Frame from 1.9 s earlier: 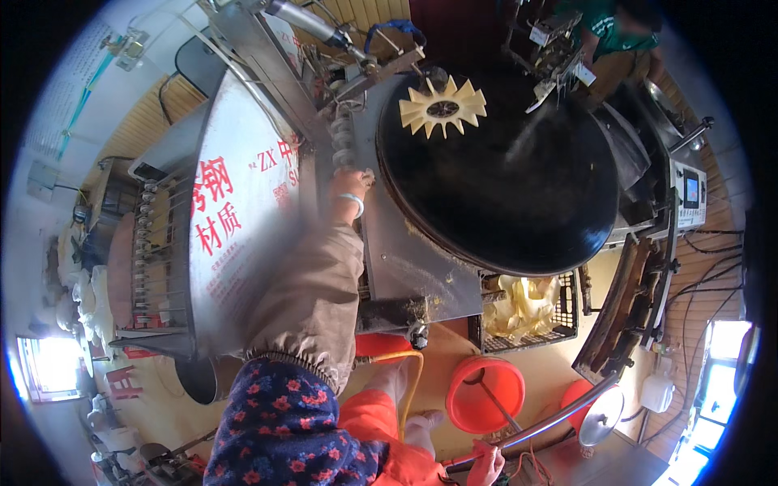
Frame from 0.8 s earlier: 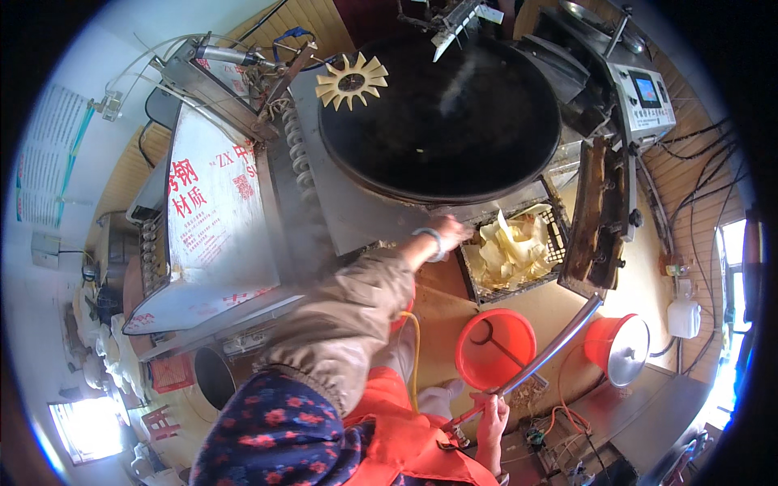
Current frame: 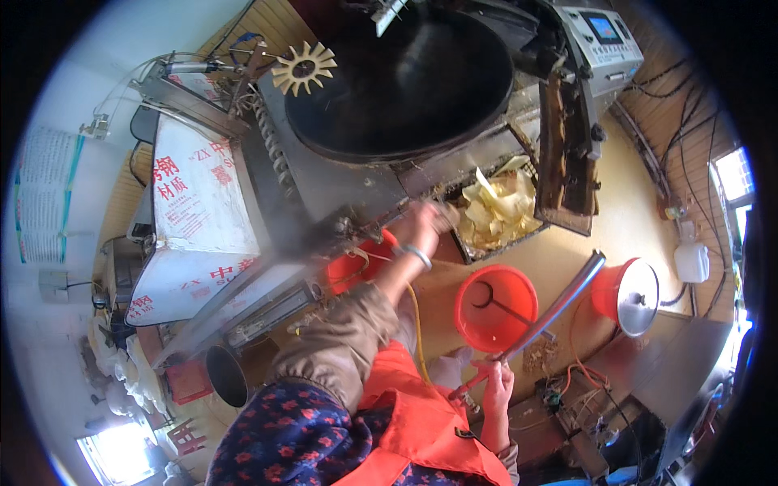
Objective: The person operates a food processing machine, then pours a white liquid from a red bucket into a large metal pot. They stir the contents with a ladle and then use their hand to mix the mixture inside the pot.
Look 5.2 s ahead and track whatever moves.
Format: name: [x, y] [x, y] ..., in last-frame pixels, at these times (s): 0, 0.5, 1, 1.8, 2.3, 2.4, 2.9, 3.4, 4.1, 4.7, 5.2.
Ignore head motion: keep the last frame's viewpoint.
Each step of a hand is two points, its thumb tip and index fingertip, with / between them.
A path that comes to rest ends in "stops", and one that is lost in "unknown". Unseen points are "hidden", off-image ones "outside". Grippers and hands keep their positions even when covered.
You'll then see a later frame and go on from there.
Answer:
metal pipe nozzle with yellow hose: [540, 326] [542, 338] [553, 347] [577, 277] [605, 257] [609, 248] [541, 237] [475, 242] [394, 281] [403, 384] [445, 404]
brown cleaning rag: [442, 217] [447, 272] [442, 246] [499, 277] [585, 299] [600, 296] [678, 428] [671, 428] [696, 421] hidden hidden
left hand: [429, 212]/[432, 213] [448, 268]/[454, 262] [431, 246]/[431, 231] [478, 278]/[489, 257] [556, 350]/[568, 325] [563, 346]/[569, 329] [532, 326]/[534, 312] [495, 339]/[492, 331] [448, 355]/[443, 349] [492, 352]/[482, 354] [522, 338]/[515, 344]
right hand: [494, 363]/[474, 366] [497, 372]/[479, 372] [513, 385]/[494, 383] [537, 332]/[531, 312] [601, 316]/[592, 309] [626, 320]/[619, 311] [679, 434]/[681, 428] [661, 438]/[661, 438] [694, 396]/[692, 397] [618, 283]/[614, 279] [601, 299]/[582, 288]

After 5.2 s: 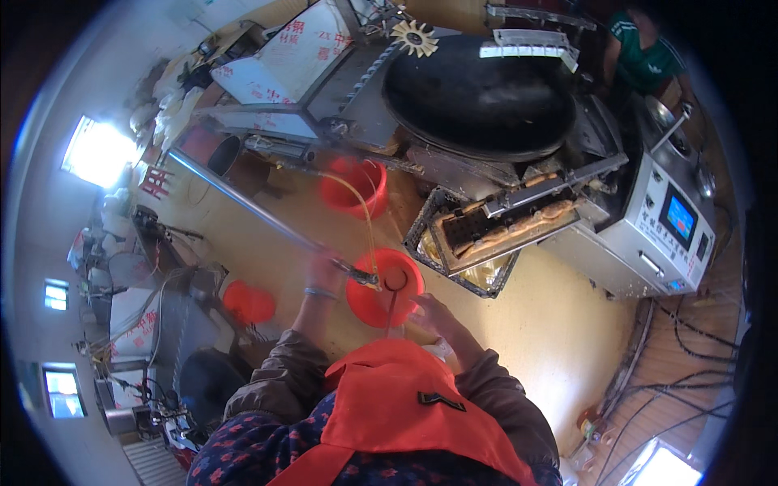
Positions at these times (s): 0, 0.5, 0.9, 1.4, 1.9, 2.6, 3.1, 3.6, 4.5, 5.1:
metal pipe nozzle with yellow hose: [261, 215] [294, 252] [323, 280] [361, 309] [396, 305] [447, 329] [466, 320] [443, 352] [442, 316] [444, 320]
red bucket with ladle: [384, 287] [384, 287] [384, 287] [384, 287] [389, 290] [413, 326] [426, 345] stops
left hand: [331, 252]/[324, 249] [354, 262]/[347, 259] [374, 265]/[376, 264] [388, 283]/[391, 278] [419, 315]/[418, 315] [425, 356]/[427, 353] [473, 338]/[474, 332] [449, 335]/[450, 328] [448, 294]/[447, 303] [451, 292]/[449, 304]
right hand: [407, 318]/[409, 300] [450, 321]/[450, 298] [470, 306]/[458, 279] [439, 288]/[426, 272] [453, 279]/[441, 273] [490, 273]/[475, 273] [485, 282]/[482, 282] [469, 321]/[470, 320] [692, 249]/[697, 247] [687, 236]/[694, 237]

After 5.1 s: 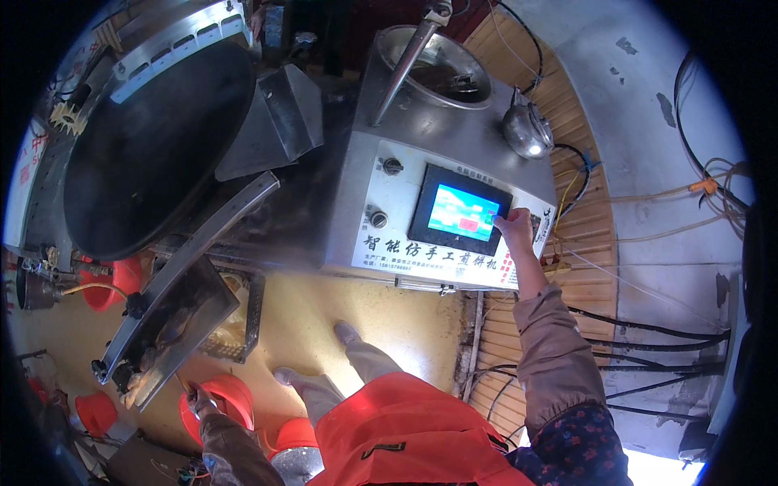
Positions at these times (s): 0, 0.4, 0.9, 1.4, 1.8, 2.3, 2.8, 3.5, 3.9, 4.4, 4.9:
metal pipe nozzle with yellow hose: [197, 408] [196, 409] [200, 411] [209, 415] [223, 408] [225, 415] [230, 417] [214, 407] [212, 406] [213, 406] [223, 422]
left hand: [190, 378]/[197, 387] [190, 380]/[197, 389] [194, 384]/[197, 384] [202, 387]/[201, 383] [201, 380]/[202, 377] [206, 381]/[206, 380] [210, 387]/[209, 384] [203, 389]/[200, 383] stops
right hand: [495, 220]/[511, 216] [507, 210]/[518, 200] [461, 194]/[462, 172] [467, 189]/[470, 164] [486, 168]/[485, 149] [483, 169]/[483, 146] [483, 169]/[483, 149] [465, 190]/[468, 165] [465, 191]/[467, 166] [465, 191]/[467, 165] [480, 174]/[480, 152]

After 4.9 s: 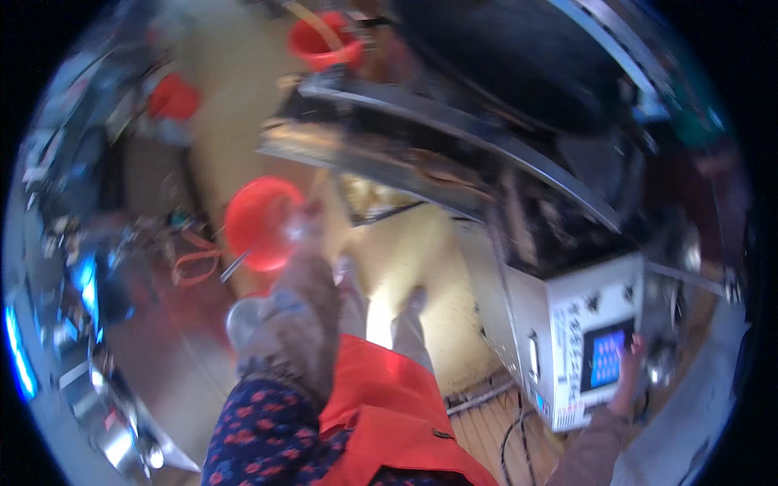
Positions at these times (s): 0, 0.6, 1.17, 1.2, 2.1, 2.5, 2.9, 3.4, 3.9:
left hand: [296, 199]/[308, 197] [313, 198]/[318, 197] [309, 205]/[312, 204] [308, 205]/[311, 203] [288, 198]/[294, 195] [286, 200]/[291, 197] [294, 202]/[301, 198] [315, 200]/[319, 199] [313, 204]/[316, 202]

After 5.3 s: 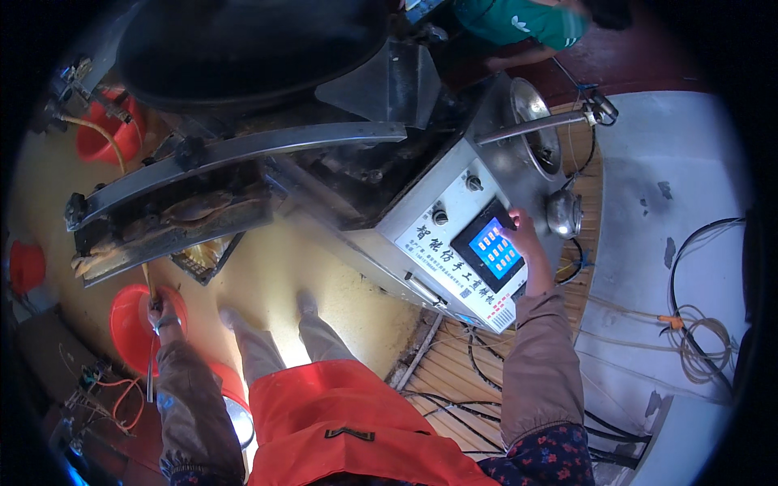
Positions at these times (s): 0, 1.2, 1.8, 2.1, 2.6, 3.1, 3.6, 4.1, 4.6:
left hand: [150, 296]/[152, 289] [160, 287]/[162, 284] [161, 292]/[163, 288] [159, 292]/[160, 287] [158, 289]/[158, 286] [152, 295]/[152, 288] [159, 289]/[158, 284] [162, 283]/[165, 280] [164, 286]/[166, 283]
right hand: [498, 230]/[511, 212] [515, 221]/[523, 205] [513, 220]/[522, 204] [513, 221]/[520, 205] [506, 226]/[516, 209] [499, 231]/[511, 212] [506, 230]/[515, 213] [515, 222]/[522, 205] [515, 222]/[523, 204]

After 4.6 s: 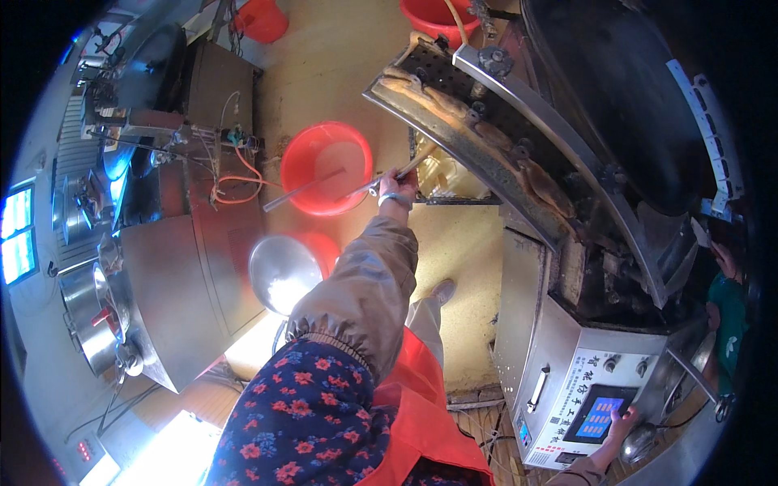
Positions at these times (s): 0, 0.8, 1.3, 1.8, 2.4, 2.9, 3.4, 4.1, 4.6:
metal pipe nozzle with yellow hose: [355, 192] [342, 194] [334, 180] [334, 181] [358, 193] [358, 190] [359, 191] [347, 193] [340, 176]
left hand: [391, 167]/[394, 166] [380, 161]/[380, 159] [362, 156]/[367, 151] [364, 157]/[368, 152] [391, 166]/[394, 163] [395, 163]/[399, 163] [389, 166]/[393, 166] [386, 163]/[390, 160] [369, 154]/[373, 150]

